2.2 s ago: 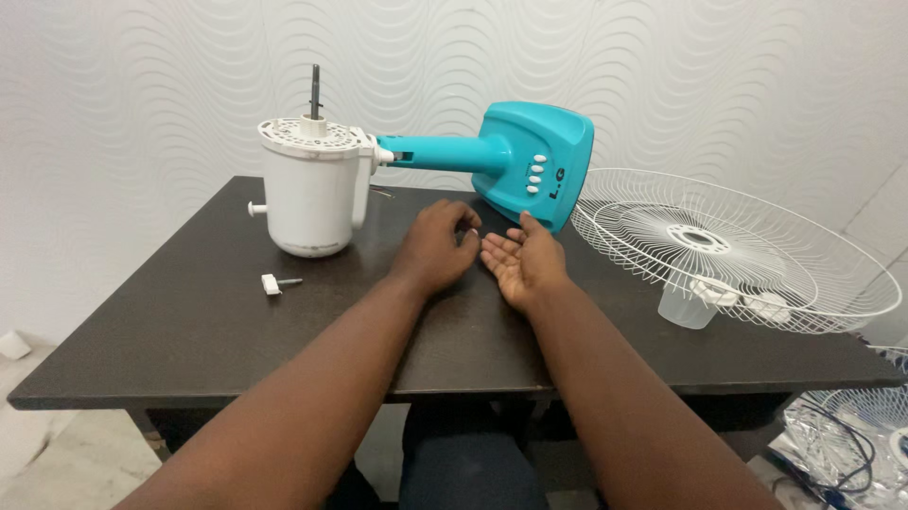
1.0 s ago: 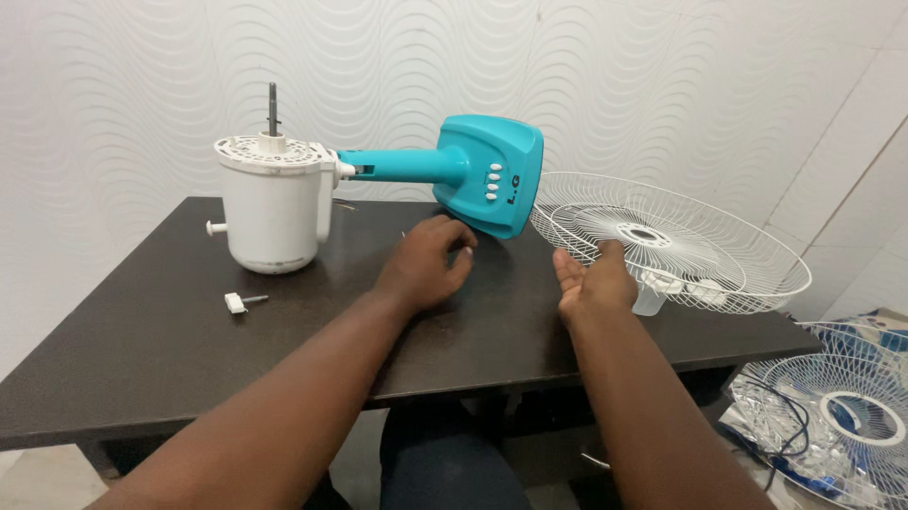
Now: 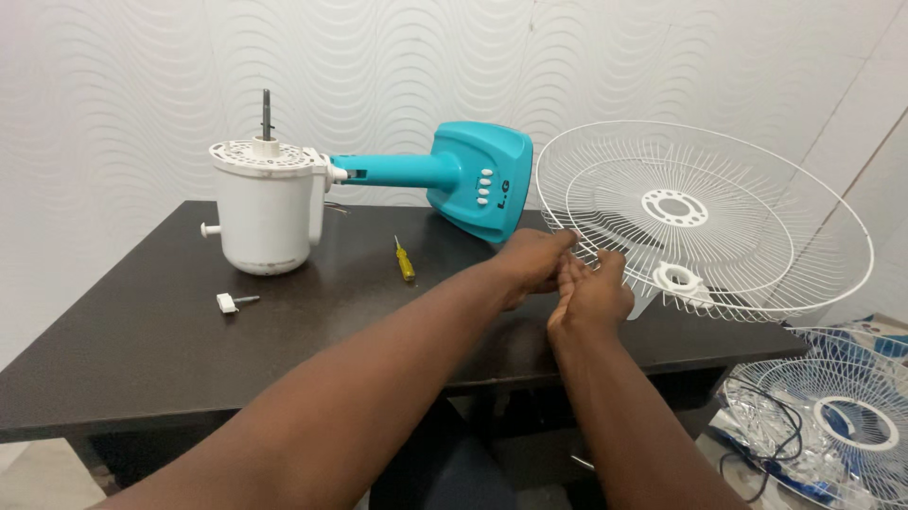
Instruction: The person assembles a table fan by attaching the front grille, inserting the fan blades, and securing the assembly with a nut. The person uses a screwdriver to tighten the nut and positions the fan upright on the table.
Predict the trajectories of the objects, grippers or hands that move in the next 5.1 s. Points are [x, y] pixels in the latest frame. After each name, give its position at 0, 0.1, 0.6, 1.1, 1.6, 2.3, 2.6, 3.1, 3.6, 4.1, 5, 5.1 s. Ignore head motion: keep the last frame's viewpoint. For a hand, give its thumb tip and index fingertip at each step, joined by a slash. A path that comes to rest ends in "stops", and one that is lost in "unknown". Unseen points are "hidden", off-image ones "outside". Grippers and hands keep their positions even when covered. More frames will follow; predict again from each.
white wire fan grille: [688, 215] [697, 218] [730, 159] [697, 152] [531, 82] [303, 79] [262, 89] [241, 99] [235, 102] [214, 110] [207, 154] [205, 152]
white plastic ring nut: [678, 279] [684, 282] [709, 290] [699, 272] [601, 178] [437, 138] [406, 142] [393, 147] [398, 148] [390, 145] [378, 175] [377, 176]
left hand: [574, 237]/[579, 262] [579, 235]/[583, 261] [587, 229]/[589, 245] [574, 219]/[575, 236] [475, 171]/[480, 178] [361, 139]/[327, 164] [329, 142]/[311, 168] [128, 144]/[180, 160] [98, 148]/[158, 163] [44, 146]/[122, 158] outside outside
right hand: [608, 250]/[598, 263] [610, 252]/[598, 266] [621, 254]/[611, 258] [612, 246]/[604, 247] [542, 188]/[519, 193] [425, 142]/[386, 166] [412, 137]/[370, 174] [422, 135]/[374, 178] [431, 127]/[384, 170] [428, 124]/[383, 166] [418, 148]/[381, 193] [417, 148]/[379, 194]

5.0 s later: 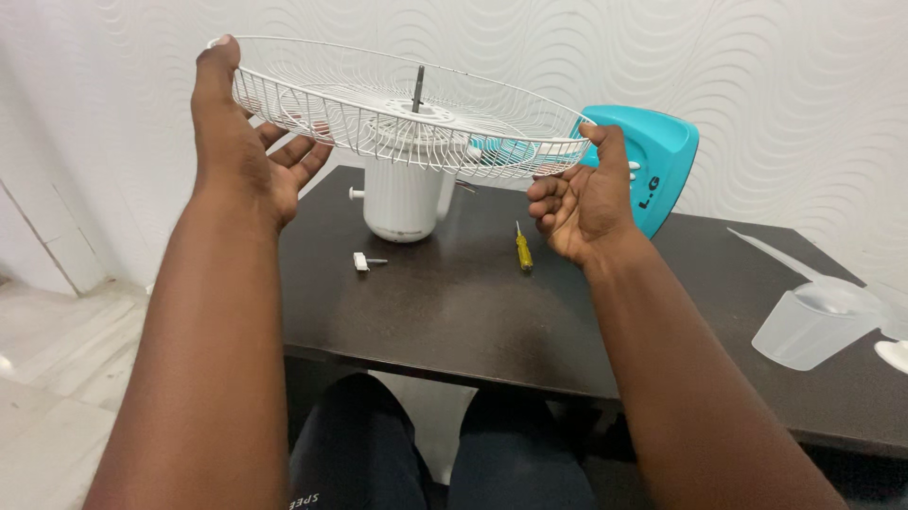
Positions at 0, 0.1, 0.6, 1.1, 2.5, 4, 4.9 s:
white plastic ring nut: [559, 149] [559, 149] [552, 148] [545, 152] [558, 148] [557, 157] [544, 163]
left hand: [227, 51]/[235, 99] [221, 46]/[233, 95] [203, 38]/[216, 81] [187, 46]/[211, 95] [208, 74]/[230, 101] [193, 72]/[220, 123] [207, 69]/[183, 73]
right hand: [592, 125]/[539, 171] [591, 125]/[537, 171] [581, 124]/[525, 175] [571, 132]/[518, 182] [594, 123]/[539, 180] [604, 81]/[611, 126] [451, 149]/[456, 121]

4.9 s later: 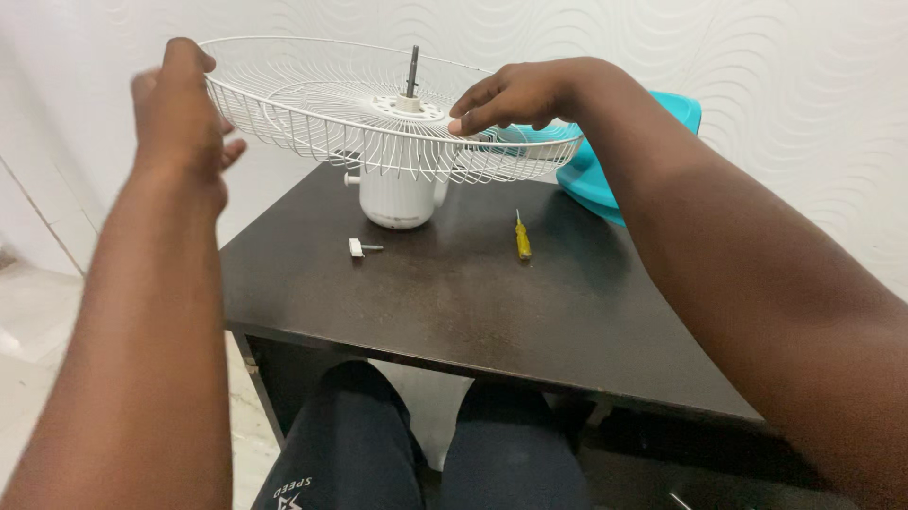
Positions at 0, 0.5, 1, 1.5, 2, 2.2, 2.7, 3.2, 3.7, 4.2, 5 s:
white wire fan grille: [393, 111] [400, 121] [409, 124] [413, 123] [419, 129] [423, 128] [424, 139] [425, 148] [420, 145] [417, 139] [415, 137]
white plastic ring nut: [548, 150] [548, 150] [548, 150] [548, 150] [543, 156] [551, 159] [453, 44] [426, 106] [423, 109] [419, 104] [417, 104]
left hand: [208, 50]/[184, 56] [331, 136]/[326, 100] [395, 133]/[369, 88] [395, 134]/[381, 113] [408, 143]/[388, 108] [411, 144]/[389, 104] [413, 147]/[408, 108] [419, 151]/[394, 100] [417, 150]/[399, 106] [417, 149]/[406, 88] [413, 147]/[400, 90]
right hand: [453, 136]/[460, 108] [460, 140]/[464, 118] [461, 138]/[466, 114] [471, 140]/[482, 109] [518, 168]/[508, 121] [532, 172]/[504, 129] [432, 26]/[442, 25] [430, 112]/[426, 92] [431, 115]/[434, 102] [432, 115]/[437, 97] [424, 111]/[428, 99]

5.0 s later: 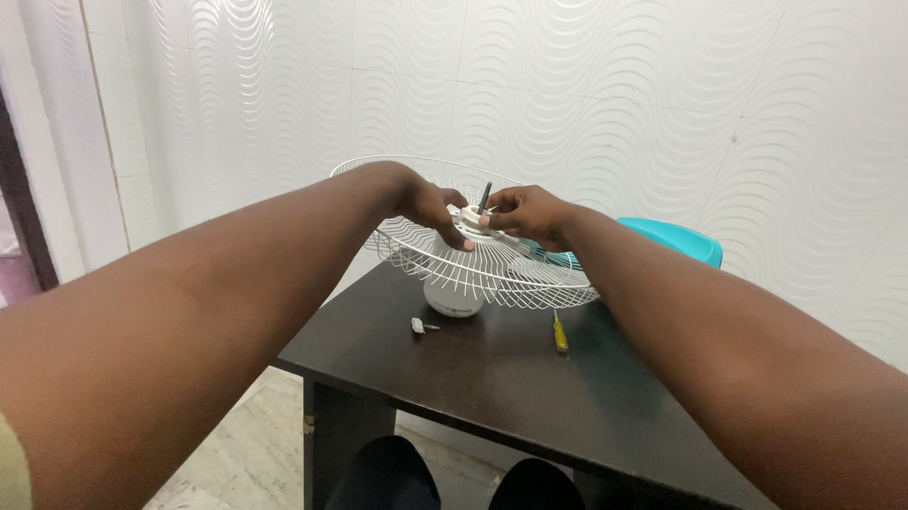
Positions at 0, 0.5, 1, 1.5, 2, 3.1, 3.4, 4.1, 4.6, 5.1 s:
left hand: [469, 252]/[460, 205] [470, 248]/[452, 217] [468, 230]/[464, 205] [457, 218]/[472, 206] [467, 224]/[458, 200] [454, 222]/[458, 197] [453, 217]/[458, 202] [460, 225]/[457, 211] [464, 225]/[450, 209] [448, 210]/[446, 209]
right hand: [479, 222]/[482, 212] [482, 223]/[483, 208] [496, 224]/[490, 214] [493, 220]/[487, 208] [497, 209]/[496, 207] [501, 222]/[488, 209] [497, 218]/[497, 208] [502, 220]/[496, 213] stops

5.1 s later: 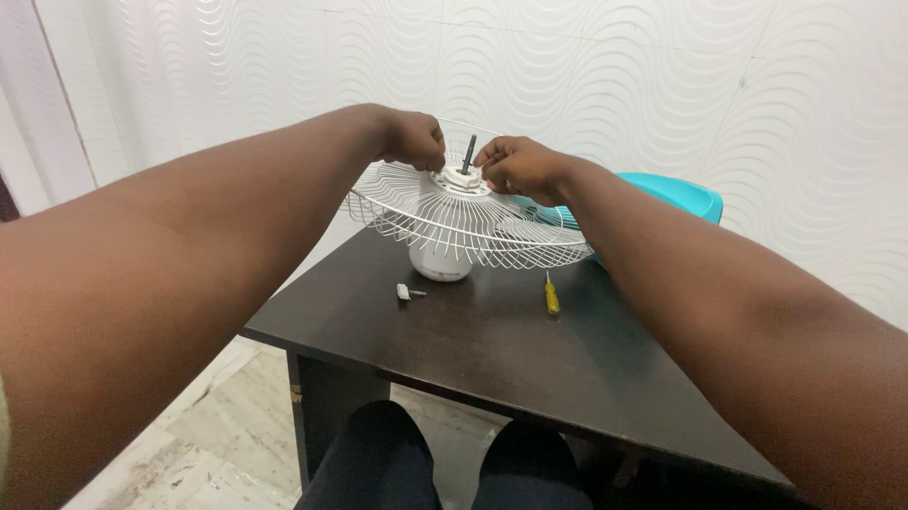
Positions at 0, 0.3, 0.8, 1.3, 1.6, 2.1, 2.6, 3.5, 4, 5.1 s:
left hand: [431, 172]/[430, 171] [446, 184]/[442, 171] [445, 180]/[438, 169] [425, 169]/[435, 164] [443, 187]/[431, 173] [439, 174]/[436, 169] [455, 191]/[431, 167] [441, 182]/[456, 168] [435, 182]/[454, 169] [446, 189]/[435, 179]
right hand: [490, 184]/[479, 169] [491, 186]/[483, 175] [488, 181]/[478, 170] [492, 191]/[484, 184] [492, 192]/[483, 186] [485, 188]/[476, 179] [486, 185]/[474, 175] [477, 191]/[469, 176] [470, 191]/[465, 180] [474, 194]/[478, 182]

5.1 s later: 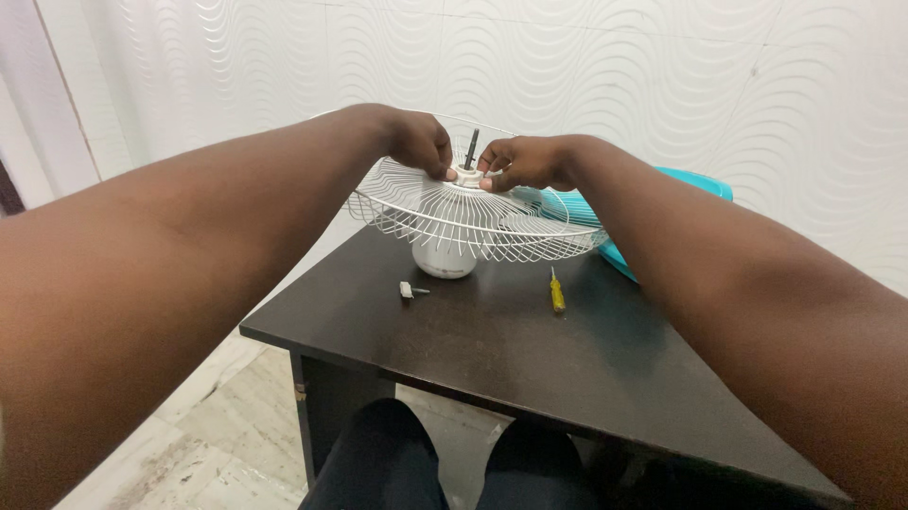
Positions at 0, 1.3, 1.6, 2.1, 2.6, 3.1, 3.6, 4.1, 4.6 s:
left hand: [449, 183]/[438, 173] [444, 176]/[453, 163] [442, 172]/[448, 164] [449, 180]/[435, 155] [464, 184]/[433, 170] [445, 180]/[453, 164] [451, 180]/[451, 163] [442, 177]/[443, 165] [434, 171]/[434, 165]
right hand: [478, 188]/[482, 175] [485, 189]/[468, 162] [485, 189]/[472, 166] [484, 187]/[477, 172] [483, 191]/[479, 177] [478, 187]/[476, 169] [485, 192]/[465, 159] [483, 191]/[467, 165] [479, 195]/[478, 184]

